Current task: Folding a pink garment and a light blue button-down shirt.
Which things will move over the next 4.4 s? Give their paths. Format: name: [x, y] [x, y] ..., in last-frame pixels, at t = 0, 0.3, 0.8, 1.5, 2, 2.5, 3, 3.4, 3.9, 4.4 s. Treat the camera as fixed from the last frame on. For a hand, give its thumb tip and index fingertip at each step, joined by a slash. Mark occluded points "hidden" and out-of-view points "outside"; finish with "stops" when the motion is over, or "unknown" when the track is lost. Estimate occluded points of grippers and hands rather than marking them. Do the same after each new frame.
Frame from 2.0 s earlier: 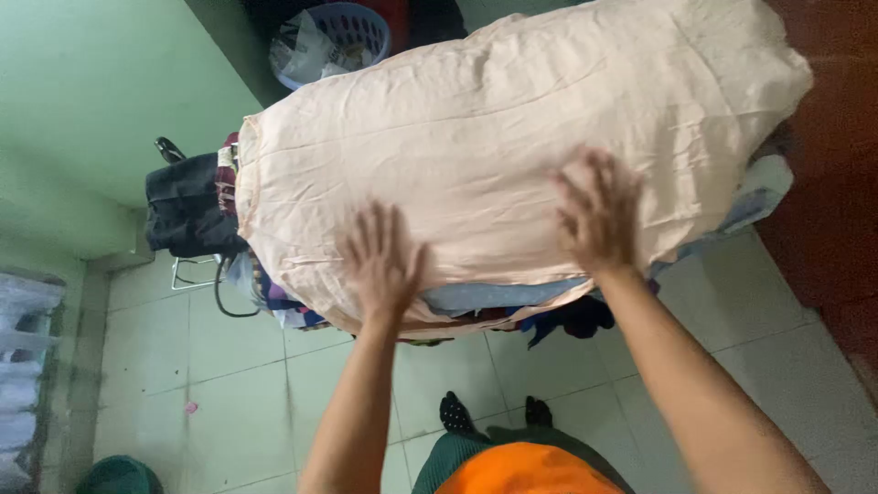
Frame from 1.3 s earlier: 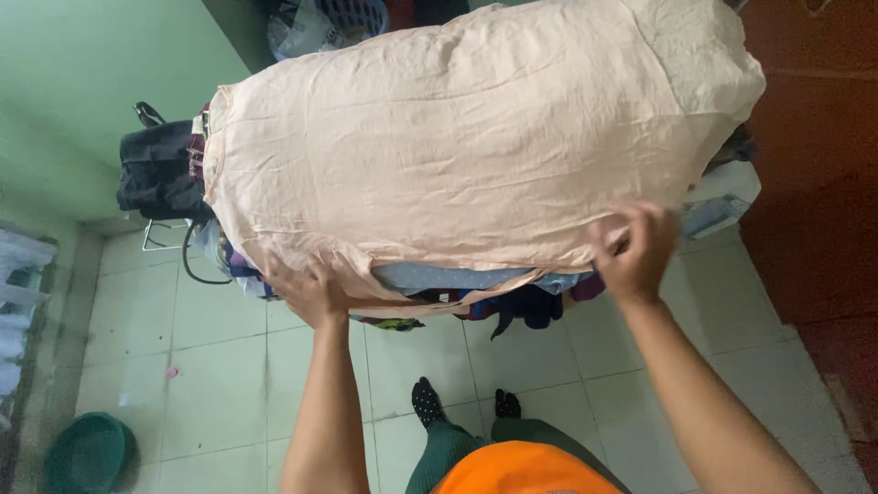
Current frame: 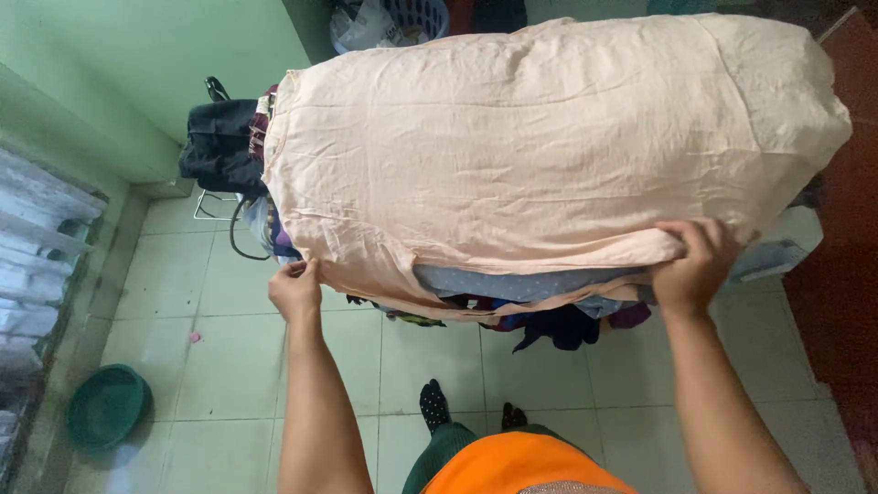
pale pink garment: [542, 154] [531, 140] [493, 102] [501, 112] [503, 120] [523, 119] [516, 121] [525, 125] [530, 107] [536, 112]
left hand: [314, 259]/[305, 264] [264, 224]/[264, 229] [183, 110]/[191, 117] [229, 80]/[221, 79] [305, 93]/[281, 66] [383, 91]/[383, 99] [470, 180]/[485, 133] [471, 193]/[499, 171] [525, 109]/[533, 98] [539, 86]/[548, 62]
right hand: [659, 234]/[661, 233] [725, 220]/[710, 211] unknown

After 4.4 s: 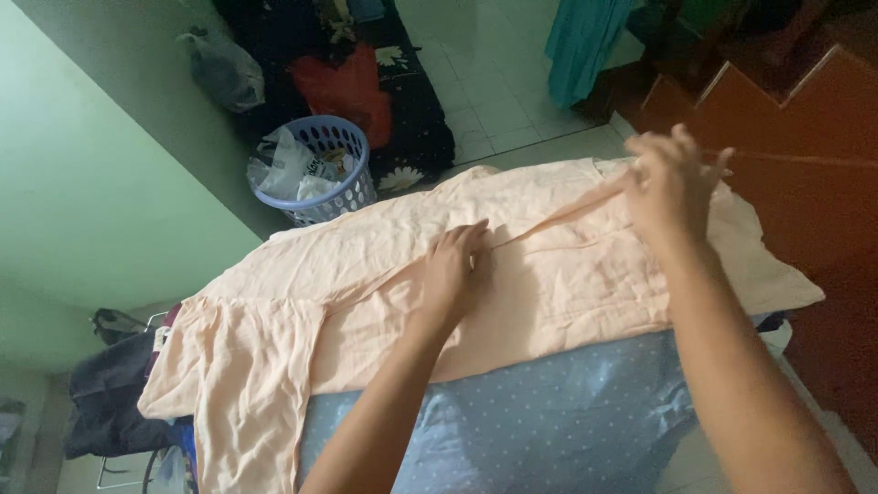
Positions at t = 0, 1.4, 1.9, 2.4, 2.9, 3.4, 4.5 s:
left hand: [483, 251]/[485, 223] [519, 199]/[516, 192] [543, 250]/[543, 241] [544, 259]/[548, 240] [526, 217]/[536, 212] [554, 209]/[550, 208] [548, 262]/[547, 225]
right hand: [619, 178]/[630, 150] [652, 169]/[660, 165] [547, 250]/[540, 217] [563, 253]/[547, 230] [574, 241]/[578, 215] [576, 239]/[580, 212] [570, 229]/[594, 190]

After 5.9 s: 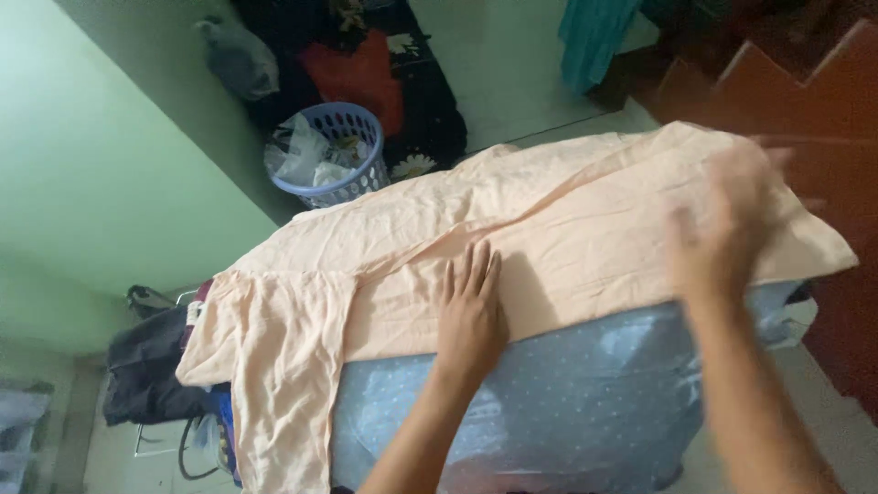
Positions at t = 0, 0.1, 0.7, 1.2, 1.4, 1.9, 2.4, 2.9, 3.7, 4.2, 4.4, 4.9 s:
pale pink garment: [508, 244] [508, 237] [481, 250] [449, 244] [438, 257] [410, 273] [441, 261] [458, 257] [463, 247] [469, 240] [474, 238] [453, 249]
left hand: [493, 294]/[491, 249] [483, 299]/[476, 256] [393, 312]/[388, 288] [282, 355]/[256, 360] [285, 371]/[275, 378] [243, 317]/[259, 294] [285, 319]/[292, 319] [235, 321]/[205, 285] [252, 343]/[250, 325] [366, 236]/[370, 228] [358, 215]/[362, 208] [337, 306]/[322, 271]
right hand: [662, 215]/[705, 170] [598, 234]/[609, 190] [495, 245]/[504, 192] [351, 386]/[372, 369] [345, 376]/[361, 367] [316, 415]/[345, 377] [501, 238]/[517, 232] [500, 303]/[516, 293] [517, 258]/[553, 212] [521, 220]/[513, 197] [526, 220]/[518, 199] [532, 263]/[533, 232]

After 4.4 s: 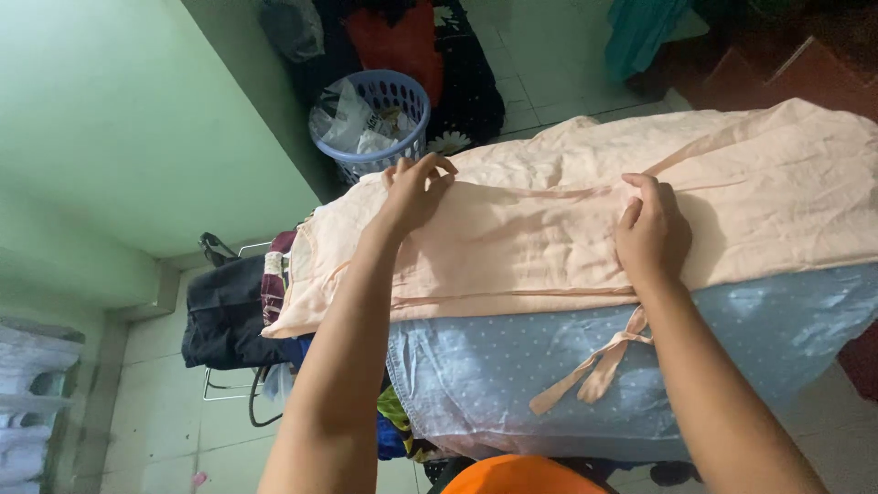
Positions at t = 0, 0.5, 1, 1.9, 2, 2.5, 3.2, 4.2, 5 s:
pale pink garment: [576, 217] [561, 225] [557, 222] [583, 213] [578, 212] [572, 219] [593, 210] [594, 208] [587, 216]
left hand: [451, 183]/[455, 177] [432, 274]/[419, 237] [408, 271]/[418, 227] [454, 244]/[446, 204] [456, 254]/[450, 205] [666, 283]/[683, 236] [670, 263]/[669, 232] [684, 252]/[663, 190] [449, 244]/[437, 207]
right hand: [635, 202]/[629, 179] [637, 247]/[643, 214] [571, 229]/[560, 207] [676, 274]/[734, 257] [664, 300]/[726, 289] [678, 312]/[680, 302] [799, 168]/[797, 148] [720, 162]/[747, 122] [519, 235]/[533, 191]

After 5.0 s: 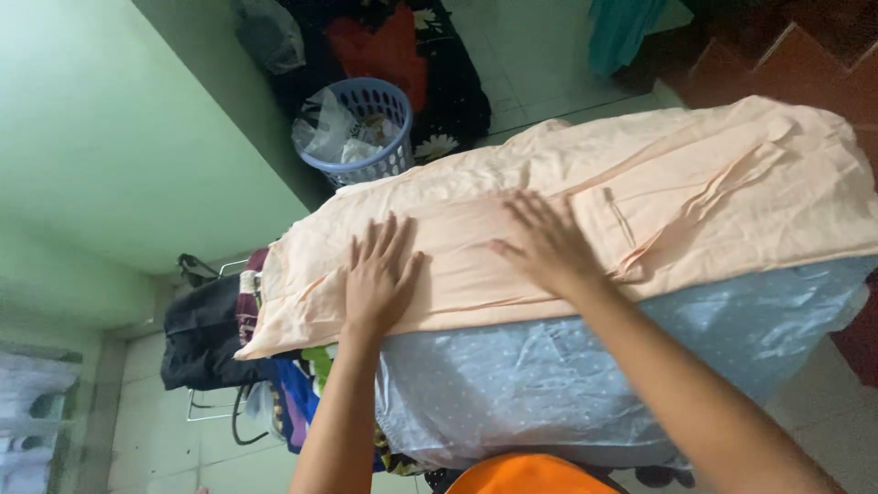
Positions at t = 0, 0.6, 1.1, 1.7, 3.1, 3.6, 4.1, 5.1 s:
pale pink garment: [556, 222] [539, 228] [529, 233] [536, 224] [534, 242] [526, 232] [552, 233] [547, 235]
left hand: [419, 256]/[406, 219] [373, 256]/[343, 222] [396, 259]/[371, 224] [445, 242]/[440, 202] [448, 182]/[435, 166] [440, 153]/[436, 150] [397, 181]/[405, 159] [371, 258]/[385, 234]
right hand: [489, 243]/[503, 198] [465, 239]/[469, 204] [482, 246]/[502, 200] [460, 242]/[464, 203] [508, 160]/[506, 143] [501, 137]/[515, 133] [620, 103]/[624, 87] [805, 168]/[794, 157]

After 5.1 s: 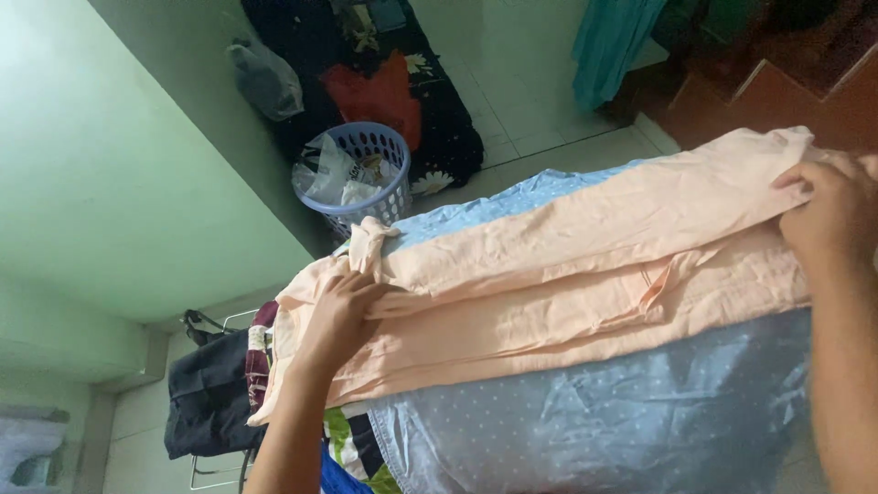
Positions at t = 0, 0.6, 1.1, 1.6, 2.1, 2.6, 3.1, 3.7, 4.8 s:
pale pink garment: [556, 281] [566, 290] [569, 288] [560, 288] [563, 305] [561, 285] [560, 282] [553, 278] [554, 287]
left hand: [380, 316]/[393, 290] [375, 354]/[389, 333] [364, 355]/[370, 337] [372, 336]/[381, 314] [462, 337]/[456, 266] [561, 293]/[549, 244] [589, 304]/[593, 265] [590, 297]/[600, 273] [554, 276]/[521, 232]

